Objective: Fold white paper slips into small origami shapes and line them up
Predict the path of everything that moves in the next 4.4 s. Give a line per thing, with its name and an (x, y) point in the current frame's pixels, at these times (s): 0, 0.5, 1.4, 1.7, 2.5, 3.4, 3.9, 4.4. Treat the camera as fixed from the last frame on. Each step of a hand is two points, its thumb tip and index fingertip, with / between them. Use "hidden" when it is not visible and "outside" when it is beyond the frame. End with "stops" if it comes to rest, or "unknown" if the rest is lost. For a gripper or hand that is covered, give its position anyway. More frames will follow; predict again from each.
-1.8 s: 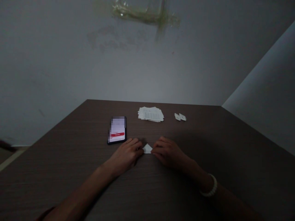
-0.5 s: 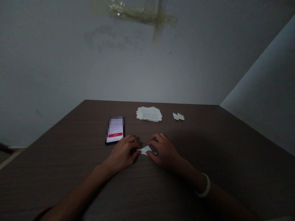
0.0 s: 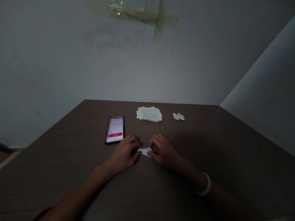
folded white paper slip: (146, 151) (146, 153) (145, 156) (146, 156) (144, 156) (145, 158) (145, 156) (142, 157)
left hand: (140, 152)/(142, 149) (141, 153)/(141, 156) (141, 151)/(142, 156) (141, 153)/(141, 159) (135, 156)/(135, 162) (135, 158)/(133, 162) (136, 159)/(133, 163) (142, 164)/(142, 151)
right hand: (149, 153)/(151, 148) (149, 153)/(150, 151) (148, 155)/(147, 156) (148, 154)/(147, 156) (148, 155)/(145, 156) (149, 156)/(142, 156) (151, 155)/(145, 154) (151, 161)/(148, 160)

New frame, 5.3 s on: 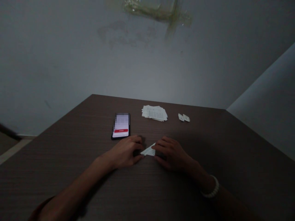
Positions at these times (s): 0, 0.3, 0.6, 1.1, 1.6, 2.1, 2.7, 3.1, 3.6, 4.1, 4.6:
left hand: (143, 157)/(144, 154) (143, 155)/(144, 154) (145, 158)/(148, 150) (142, 152)/(142, 156) (142, 152)/(142, 154) (141, 150)/(143, 152) (140, 148)/(142, 151) (140, 148)/(142, 151) (140, 149)/(140, 149) stops
right hand: (156, 158)/(153, 151) (155, 157)/(153, 151) (155, 153)/(154, 151) (155, 154)/(155, 154) (155, 156)/(150, 156) (155, 158)/(146, 156) (154, 159)/(146, 156) (154, 158)/(143, 155) stops

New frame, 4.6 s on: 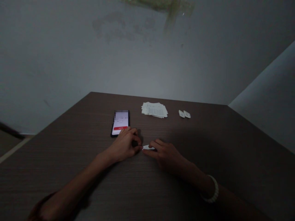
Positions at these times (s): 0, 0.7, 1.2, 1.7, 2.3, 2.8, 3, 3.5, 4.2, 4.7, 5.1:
folded white paper slip: (147, 147) (147, 148) (148, 147) (149, 149) (149, 149) (151, 142) (151, 141) (150, 140) (149, 141) (147, 141) (148, 145)
left hand: (141, 148)/(141, 147) (140, 146)/(141, 146) (142, 147)/(141, 146) (142, 147)/(143, 146) (144, 149)/(145, 146) (142, 141)/(145, 143) (142, 140)/(144, 138) (140, 137)/(144, 137) (142, 139)/(146, 138) (142, 137)/(145, 135) (143, 139)/(147, 140)
right hand: (154, 155)/(144, 152) (153, 155)/(144, 152) (153, 154)/(145, 152) (157, 148)/(157, 145) (157, 147)/(158, 147) (160, 141)/(159, 140) (161, 141)/(159, 139) (159, 143)/(158, 142) (156, 148)/(154, 146) (153, 153)/(150, 149) (151, 150)/(152, 146)

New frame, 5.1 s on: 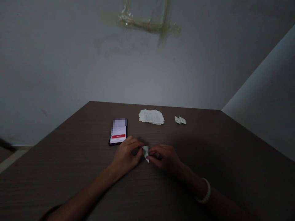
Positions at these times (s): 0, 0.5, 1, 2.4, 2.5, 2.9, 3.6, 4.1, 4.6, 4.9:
folded white paper slip: (146, 153) (147, 154) (147, 155) (147, 155) (147, 155) (147, 156) (146, 157) (149, 158) (148, 155) (148, 155)
left hand: (141, 148)/(145, 148) (142, 151)/(145, 149) (143, 152)/(145, 153) (142, 156)/(147, 155) (142, 156)/(147, 155) (144, 155)/(144, 155) (144, 155)/(143, 155) (147, 155)/(144, 159) (146, 152)/(144, 157) (146, 151)/(144, 157)
right hand: (149, 157)/(149, 154) (150, 155)/(147, 149) (151, 154)/(149, 152) (151, 158)/(151, 154) (151, 158)/(151, 153) (151, 157)/(150, 156) (151, 157)/(149, 151) (150, 152)/(150, 153) stops

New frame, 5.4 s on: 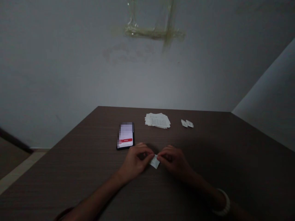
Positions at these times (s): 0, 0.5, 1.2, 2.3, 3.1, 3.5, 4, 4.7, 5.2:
left hand: (154, 154)/(155, 158) (153, 153)/(153, 157) (154, 157)/(154, 161) (152, 165)/(151, 163) (151, 164)/(151, 162) (151, 166)/(150, 162) (151, 171)/(152, 161) (148, 164)/(153, 164) (152, 171)/(154, 172)
right hand: (158, 158)/(158, 160) (160, 157)/(161, 159) (161, 159)/(160, 160) (156, 164)/(159, 163) (156, 167)/(159, 163) (158, 170)/(160, 164) (160, 172)/(160, 164) (162, 170)/(162, 170) (163, 169)/(159, 170)

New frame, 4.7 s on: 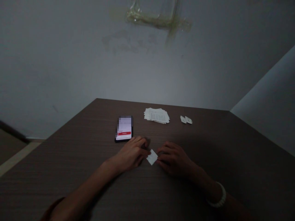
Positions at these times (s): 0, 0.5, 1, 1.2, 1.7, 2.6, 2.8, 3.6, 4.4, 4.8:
left hand: (146, 156)/(150, 157) (149, 163)/(151, 165) (153, 162)/(151, 164) (152, 162)/(149, 163) (150, 160)/(149, 161) (148, 159)/(149, 162) (148, 159)/(148, 163) (148, 160)/(148, 162) (147, 158)/(147, 159) (148, 155)/(146, 157)
right hand: (159, 162)/(159, 163) (160, 162)/(156, 163) (159, 161)/(156, 159) (159, 161)/(156, 159) (159, 159)/(157, 159) (159, 159)/(159, 161) (159, 159)/(158, 160) (159, 158)/(158, 159) stops

